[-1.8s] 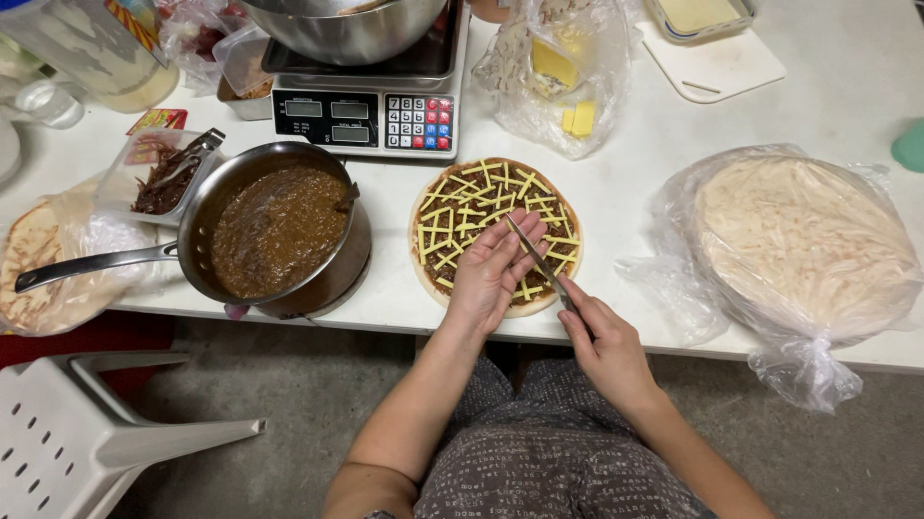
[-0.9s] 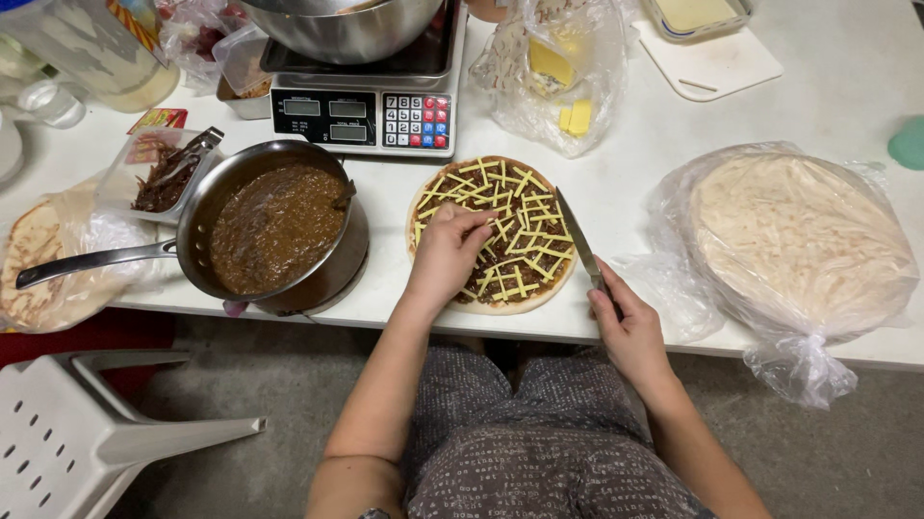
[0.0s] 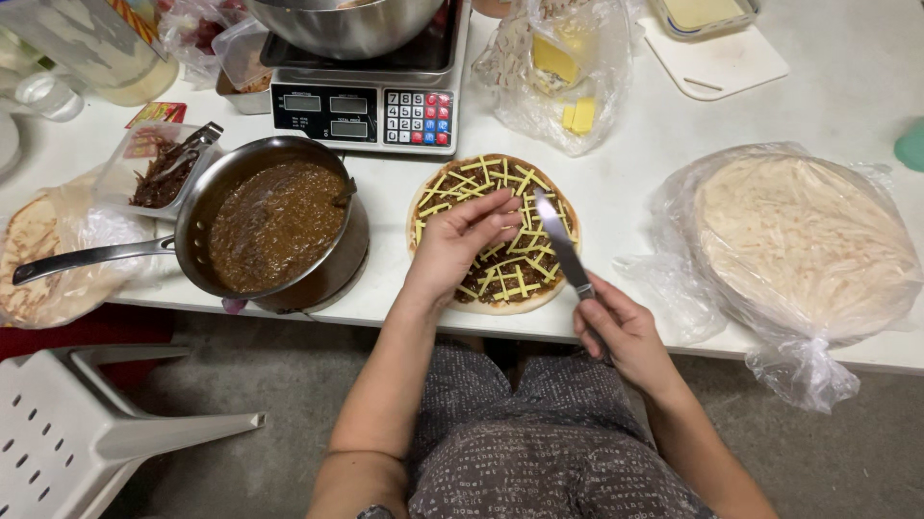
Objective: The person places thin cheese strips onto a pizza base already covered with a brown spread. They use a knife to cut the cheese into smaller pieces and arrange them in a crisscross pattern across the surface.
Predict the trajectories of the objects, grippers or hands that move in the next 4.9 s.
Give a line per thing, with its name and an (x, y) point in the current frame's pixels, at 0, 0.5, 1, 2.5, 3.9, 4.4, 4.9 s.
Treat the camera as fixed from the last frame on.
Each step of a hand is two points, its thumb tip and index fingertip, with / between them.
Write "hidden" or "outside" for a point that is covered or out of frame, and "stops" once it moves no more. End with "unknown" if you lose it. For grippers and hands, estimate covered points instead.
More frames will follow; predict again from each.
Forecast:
kitchen knife with grey handle: (573, 274) (562, 268) (616, 259) (629, 247) (589, 243) (620, 255) (546, 294)
small yellow cheese slice: (569, 117) (569, 117) (569, 117) (573, 106) (547, 184) (558, 145) (569, 111)
thin yellow cheese strip: hidden hidden hidden hidden (560, 199) (596, 191) (527, 231)
left hand: (501, 218)/(511, 196) (512, 208)/(522, 196) (507, 222)/(523, 214) (578, 107)/(571, 92) (553, 193)/(554, 174) (584, 90)/(560, 61) (495, 229)/(512, 208)
right hand: (586, 306)/(576, 271) (582, 298)/(561, 267) (625, 283)/(613, 257) (630, 277)/(624, 248) (595, 275)/(597, 240) (619, 289)/(630, 252) (563, 320)/(547, 289)

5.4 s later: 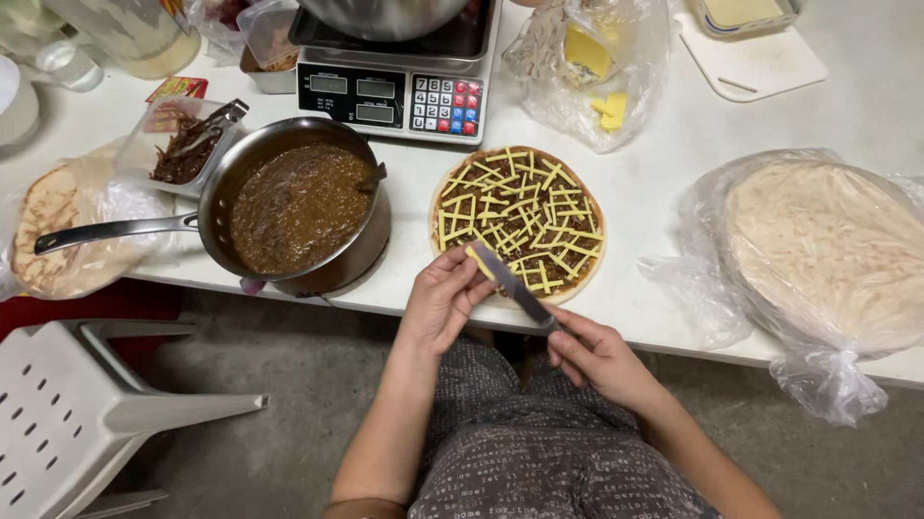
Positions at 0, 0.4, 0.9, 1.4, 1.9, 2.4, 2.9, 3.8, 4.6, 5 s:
kitchen knife with grey handle: (534, 310) (539, 290) (538, 284) (546, 297) (591, 278) (610, 281) (570, 275) (569, 261) (618, 263) (600, 271)
thin yellow cheese strip: (481, 264) (497, 248) (500, 247) (494, 245) (500, 221) (498, 205) (520, 215) (537, 217) hidden hidden
left hand: (471, 261)/(481, 246) (491, 251)/(495, 231) (492, 247)/(498, 230) (496, 249)/(500, 233) (509, 233)/(504, 219) (506, 208)/(501, 201) (518, 217)/(526, 196) (533, 219)/(540, 201) (545, 233)/(564, 226) (554, 214)/(561, 187)
right hand: (552, 338)/(537, 303) (551, 324)/(546, 283) (552, 320)/(545, 280) (556, 319)/(551, 277) (605, 308)/(586, 284) (623, 308)/(604, 280) (578, 312)/(578, 271) (580, 299)/(582, 263) (614, 294)/(620, 257) (611, 302)/(599, 269)

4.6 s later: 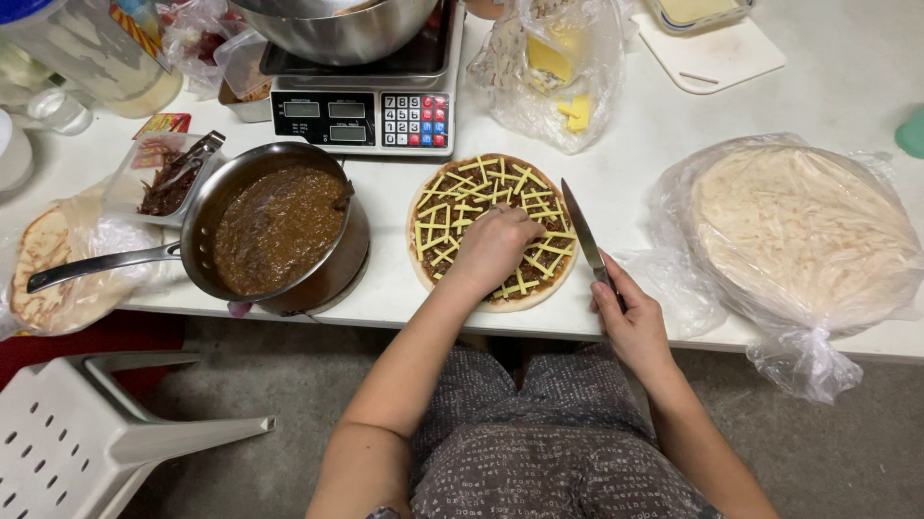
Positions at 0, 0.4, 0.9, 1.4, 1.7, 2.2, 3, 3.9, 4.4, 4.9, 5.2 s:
kitchen knife with grey handle: (595, 259) (576, 268) (568, 277) (607, 266) (611, 265) (619, 245) (625, 244) (547, 259) (548, 254) (544, 285) (545, 298)
small yellow cheese slice: (564, 107) (564, 107) (564, 107) (564, 107) (564, 107) (564, 107) (547, 111) (508, 214) (508, 214) (476, 236) (466, 252)
left hand: (522, 235)/(539, 227) (523, 216)/(530, 190) (516, 216)/(525, 205) (508, 246)/(516, 240) (509, 237)/(514, 236) (540, 135)/(551, 127) (536, 97)/(548, 97) (505, 212)/(510, 192) (506, 212)/(510, 192) (497, 233)/(503, 215) (487, 250)/(494, 240)
right hand: (593, 290)/(597, 253) (589, 298)/(576, 266) (586, 304)/(565, 275) (618, 291)/(602, 269) (622, 288)/(607, 266) (620, 275)/(615, 245) (621, 276)/(620, 247) (556, 294)/(554, 258) (557, 285)/(553, 250) (563, 310)/(544, 285) (569, 319)/(546, 298)

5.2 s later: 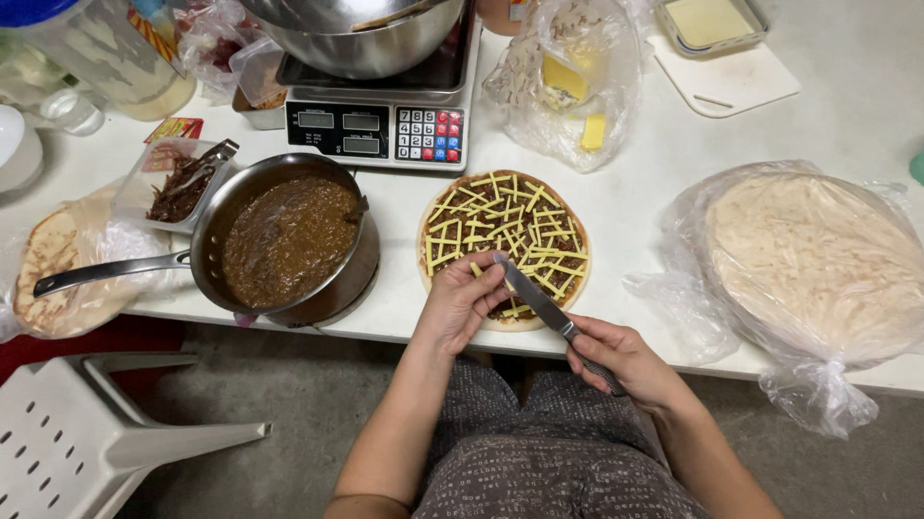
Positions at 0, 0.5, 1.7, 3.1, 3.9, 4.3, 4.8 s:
kitchen knife with grey handle: (554, 317) (550, 295) (598, 279) (585, 285) (606, 277) (555, 293) (537, 296)
small yellow cheese slice: (476, 270) (476, 259) (499, 188) (469, 219) (459, 174) (479, 252) (497, 251)
left hand: (498, 268)/(505, 258) (499, 254)/(503, 238) (522, 198)/(518, 192) (487, 228)/(490, 222) (470, 178)/(469, 170) (469, 242)/(485, 227) (494, 251)/(503, 228)
right hand: (578, 340)/(555, 317) (563, 334)/(560, 294) (600, 313)/(603, 277) (602, 315)/(583, 292) (619, 302)/(601, 282) (566, 327)/(559, 291) (548, 330)/(545, 291)

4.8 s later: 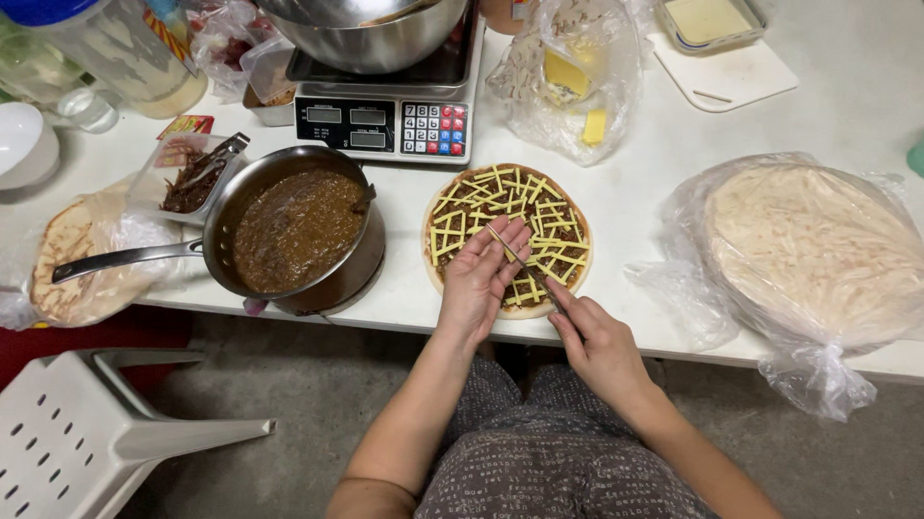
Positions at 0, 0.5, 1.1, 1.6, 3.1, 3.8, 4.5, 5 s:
kitchen knife with grey handle: (540, 284) (541, 281) (554, 276) (554, 306) (556, 283) (609, 265) (601, 272) (544, 311)
small yellow cheese slice: (501, 241) (502, 239) (508, 262) (511, 272) hidden hidden hidden hidden
left hand: (498, 241)/(507, 220) (500, 238)/(509, 216) (497, 244)/(512, 227) (499, 260)/(505, 251) (495, 258)/(503, 246) (471, 255)/(468, 245) (471, 233)/(479, 225) (490, 259)/(500, 250)
right hand: (552, 318)/(548, 279) (553, 316)/(548, 277) (562, 309)/(559, 271) (576, 328)/(556, 304) (562, 315)/(555, 282) (612, 294)/(609, 263) (608, 304)/(600, 272) (565, 333)/(542, 310)

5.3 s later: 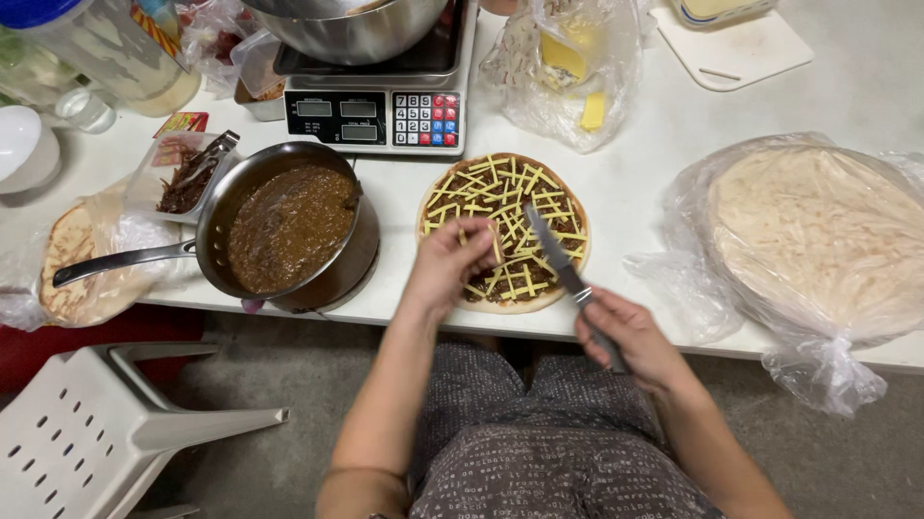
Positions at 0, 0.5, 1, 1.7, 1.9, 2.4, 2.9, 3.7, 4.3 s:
kitchen knife with grey handle: (572, 281) (610, 259) (605, 262) (551, 267) (552, 264) (591, 249) (609, 257) (574, 273) (597, 266)
left hand: (493, 238)/(497, 230) (496, 195)/(497, 193) (474, 189)/(490, 192) (515, 226)/(530, 204) (516, 224)/(532, 203) (507, 207)/(516, 192) (524, 203)/(521, 199) (529, 209)/(546, 191) (522, 226)/(527, 217)
right hand: (590, 309)/(571, 289) (621, 284)/(606, 262) (614, 289)/(600, 265) (566, 304)/(564, 262) (566, 301)/(563, 261) (595, 286)/(600, 248) (607, 283)/(609, 248) (594, 305)/(572, 273) (611, 292)/(590, 272)

